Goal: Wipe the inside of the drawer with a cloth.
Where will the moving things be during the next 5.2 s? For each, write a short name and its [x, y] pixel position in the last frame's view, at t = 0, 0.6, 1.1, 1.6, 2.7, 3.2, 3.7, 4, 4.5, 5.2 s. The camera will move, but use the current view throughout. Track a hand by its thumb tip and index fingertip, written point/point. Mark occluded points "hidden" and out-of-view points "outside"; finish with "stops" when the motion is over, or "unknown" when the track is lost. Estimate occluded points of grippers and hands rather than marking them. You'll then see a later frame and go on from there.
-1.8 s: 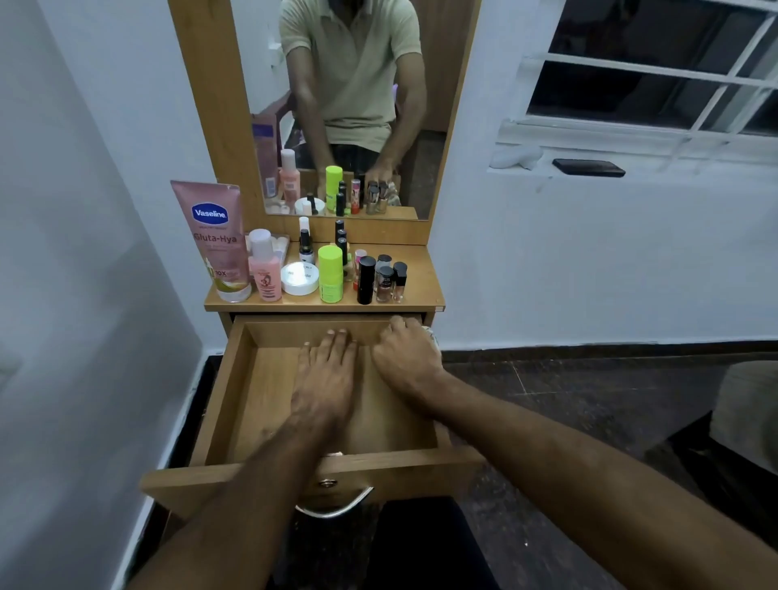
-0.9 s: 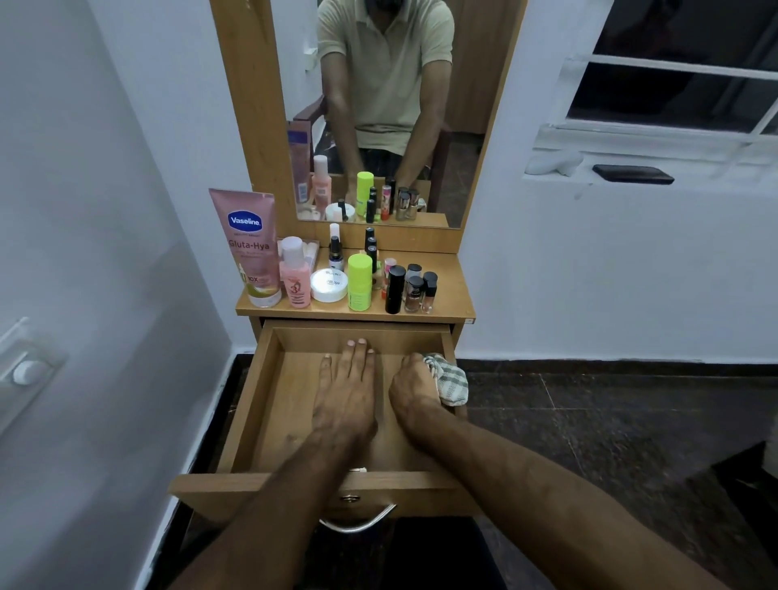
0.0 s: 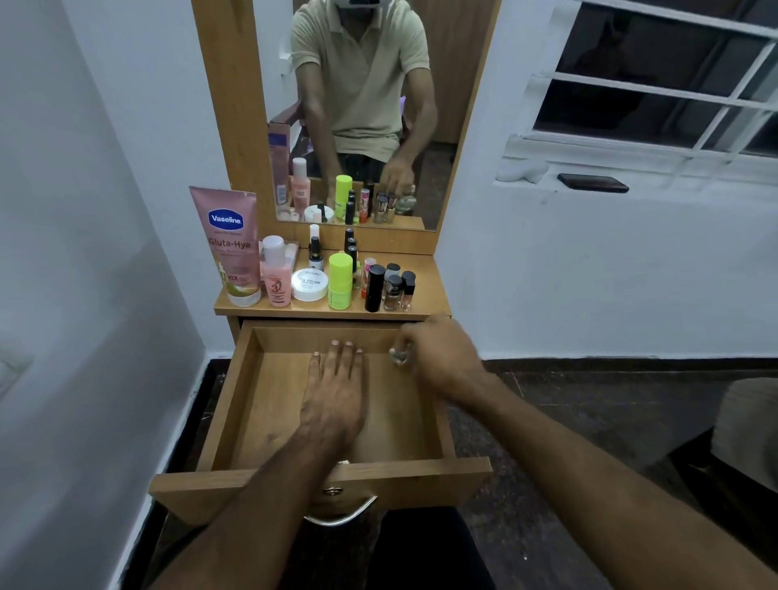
green and white checked cloth: [400, 355] [436, 387] [419, 365] [410, 384] [404, 357] [404, 350] [403, 336] [367, 339] [368, 336] [323, 333]
left hand: [349, 394]/[354, 341] [352, 398]/[353, 342] [377, 378]/[358, 341] [373, 383]/[356, 343] [366, 382]/[345, 341] [363, 382]/[342, 341] [356, 378]/[329, 339] [352, 380]/[322, 340] [312, 349]/[277, 319] [255, 367]/[239, 330]
right hand: [402, 352]/[399, 351] [387, 404]/[388, 383] [416, 346]/[413, 346] [418, 390]/[412, 372] [419, 370]/[417, 334] [415, 358]/[413, 334] [415, 346]/[414, 331] [378, 347]/[374, 321] [385, 346]/[378, 321] [337, 345]/[335, 324]

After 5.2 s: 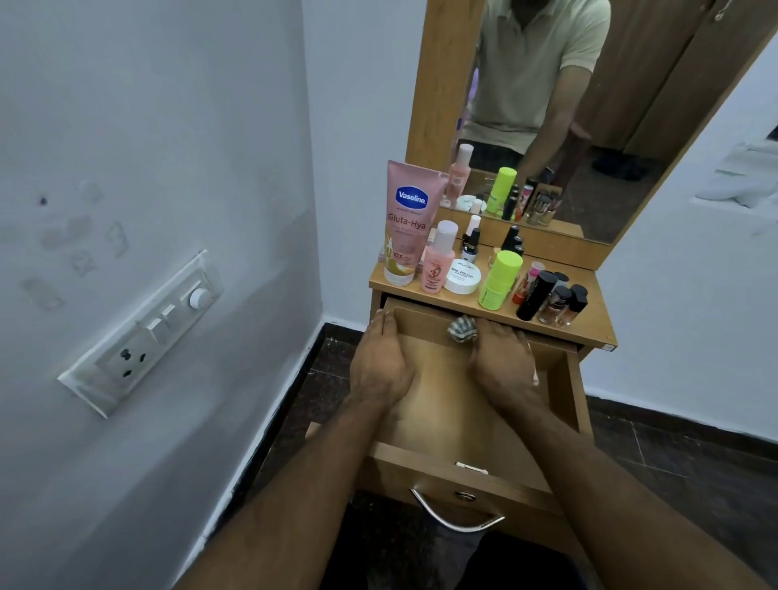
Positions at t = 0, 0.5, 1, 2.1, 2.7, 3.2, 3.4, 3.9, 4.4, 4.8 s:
green and white checked cloth: [463, 328] [417, 318] [389, 315] [370, 317] [363, 341] [363, 349] [364, 334] [364, 357] [392, 434] [405, 443]
left hand: [397, 345]/[386, 305] [386, 344]/[387, 316] [383, 346]/[384, 327] [378, 360]/[384, 354] [370, 360]/[363, 377] [366, 360]/[349, 383] [355, 361]/[345, 378] [347, 357]/[343, 376] [342, 342]/[339, 359] [369, 360]/[363, 363]
right hand: [476, 344]/[476, 322] [434, 331]/[429, 308] [392, 313]/[384, 291] [384, 313]/[379, 292] [378, 337]/[368, 320] [375, 350]/[366, 327] [378, 332]/[373, 309] [367, 364]/[359, 339] [375, 433]/[363, 425] [364, 431]/[355, 428]

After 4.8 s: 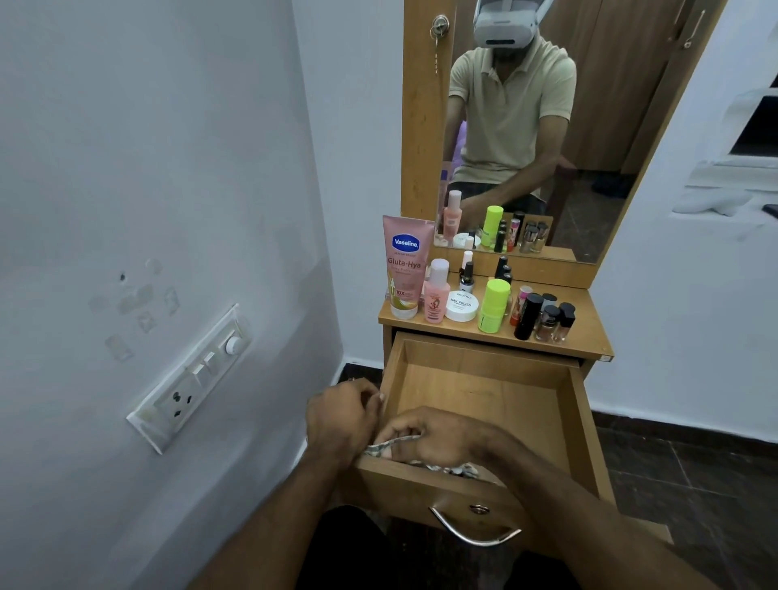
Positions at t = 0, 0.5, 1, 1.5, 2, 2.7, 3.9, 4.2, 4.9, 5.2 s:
green and white checked cloth: [419, 460] [466, 468] [466, 465] [474, 469] [484, 473] [568, 485] [528, 472] [638, 435] [528, 432] [458, 455]
left hand: [382, 387]/[378, 391] [385, 388]/[379, 385] [390, 391]/[380, 390] [387, 391]/[378, 393] [385, 388]/[374, 382] [418, 406]/[423, 374] [505, 419]/[490, 389] [476, 417]/[484, 390] [468, 406]/[470, 373] [433, 392]/[443, 357]
right hand: [381, 450]/[373, 450] [409, 459]/[398, 463] [405, 461]/[394, 462] [415, 465]/[402, 463] [429, 464]/[416, 463] [507, 482]/[498, 484] [524, 481]/[503, 485] [571, 490]/[572, 491] [531, 427]/[515, 416] [456, 461]/[438, 464]

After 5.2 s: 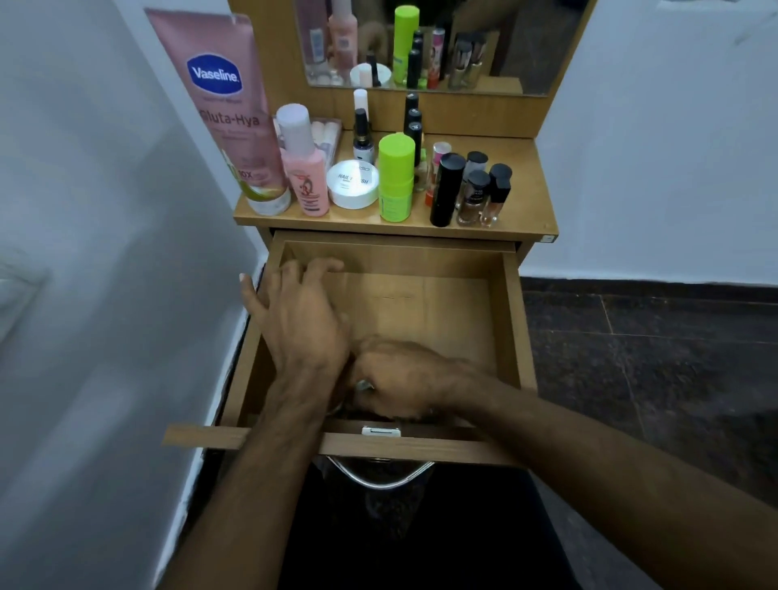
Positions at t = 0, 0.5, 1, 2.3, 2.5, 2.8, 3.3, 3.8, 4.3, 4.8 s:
green and white checked cloth: [362, 387] [506, 331] [509, 322] [523, 410] [599, 315] [532, 286] [516, 308] [530, 395] [503, 303] [462, 350]
left hand: [324, 314]/[335, 264] [421, 316]/[406, 287] [403, 323]/[407, 297] [392, 330]/[402, 296] [390, 328]/[397, 293] [382, 333]/[385, 298] [380, 334]/[380, 291] [384, 336]/[386, 291] [377, 332]/[366, 281] [320, 309]/[300, 267]
right hand: [357, 396]/[338, 401] [482, 415]/[458, 384] [501, 409]/[477, 389] [516, 401]/[515, 393] [590, 316]/[592, 303] [456, 311]/[462, 293] [461, 336]/[472, 313] [509, 377]/[518, 367] [502, 333]/[503, 294] [473, 309]/[468, 285]

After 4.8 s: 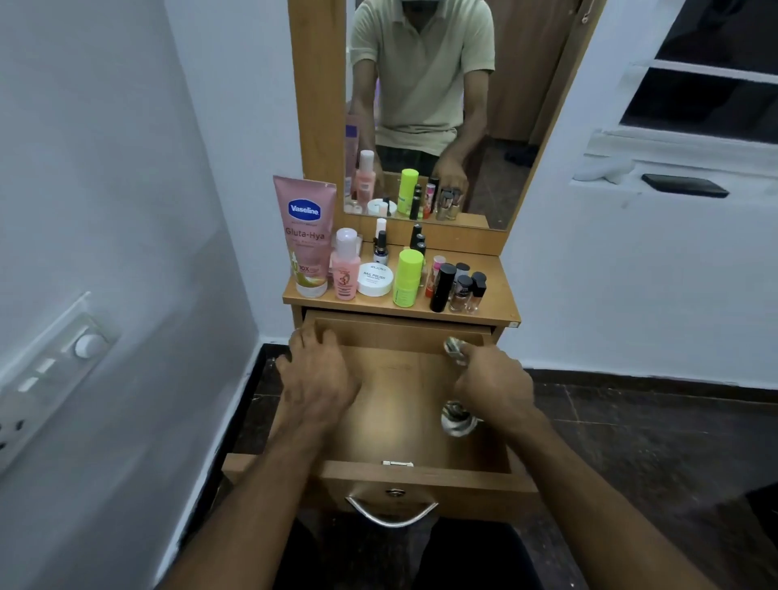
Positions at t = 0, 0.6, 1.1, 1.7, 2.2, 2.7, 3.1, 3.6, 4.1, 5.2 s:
green and white checked cloth: [457, 408] [372, 405] [360, 424] [384, 400] [383, 355] [412, 331] [417, 320] [425, 320] [507, 229] [495, 261]
left hand: [346, 371]/[331, 338] [307, 368]/[300, 332] [304, 366]/[297, 335] [305, 345]/[312, 351] [376, 313]/[387, 308] [409, 284]/[427, 278] [418, 271]/[432, 266] [437, 276]/[441, 270] [478, 193]/[465, 178] [477, 260]/[476, 266]
right hand: [465, 374]/[459, 356] [352, 377]/[359, 355] [331, 400]/[326, 380] [370, 386]/[361, 369] [392, 345]/[408, 324] [434, 328]/[435, 288] [435, 309]/[435, 296] [438, 298]/[438, 288] [551, 223]/[564, 212] [502, 286]/[476, 269]

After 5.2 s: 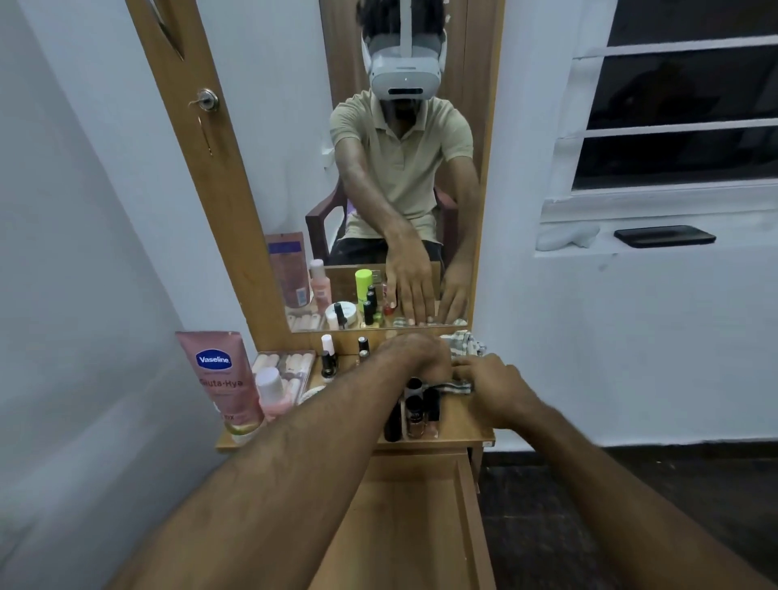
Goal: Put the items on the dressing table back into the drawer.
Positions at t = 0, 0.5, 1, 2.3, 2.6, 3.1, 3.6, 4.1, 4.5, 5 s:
green and white checked cloth: [459, 360] [443, 358] stops
small clear bottle with black cap: [433, 415] [433, 415] [429, 420] [428, 562] [461, 585] [464, 584] [451, 557] [445, 488] [446, 487] [447, 480]
left hand: [431, 369]/[432, 376] [424, 327]/[442, 301] [349, 430]/[364, 405] [406, 564]/[408, 524] [392, 557]/[403, 522] [389, 557]/[396, 523] [391, 558]/[399, 523] [386, 555]/[394, 525] [380, 551]/[387, 523] [380, 553]/[387, 526]
right hand: [470, 391]/[440, 372] [460, 399]/[443, 376] [425, 423]/[433, 411] [434, 552]/[423, 542] [453, 561]/[437, 544] [456, 578]/[445, 556] [436, 543]/[441, 530] [437, 479]/[446, 474] [449, 480]/[450, 479] [449, 474]/[447, 460]

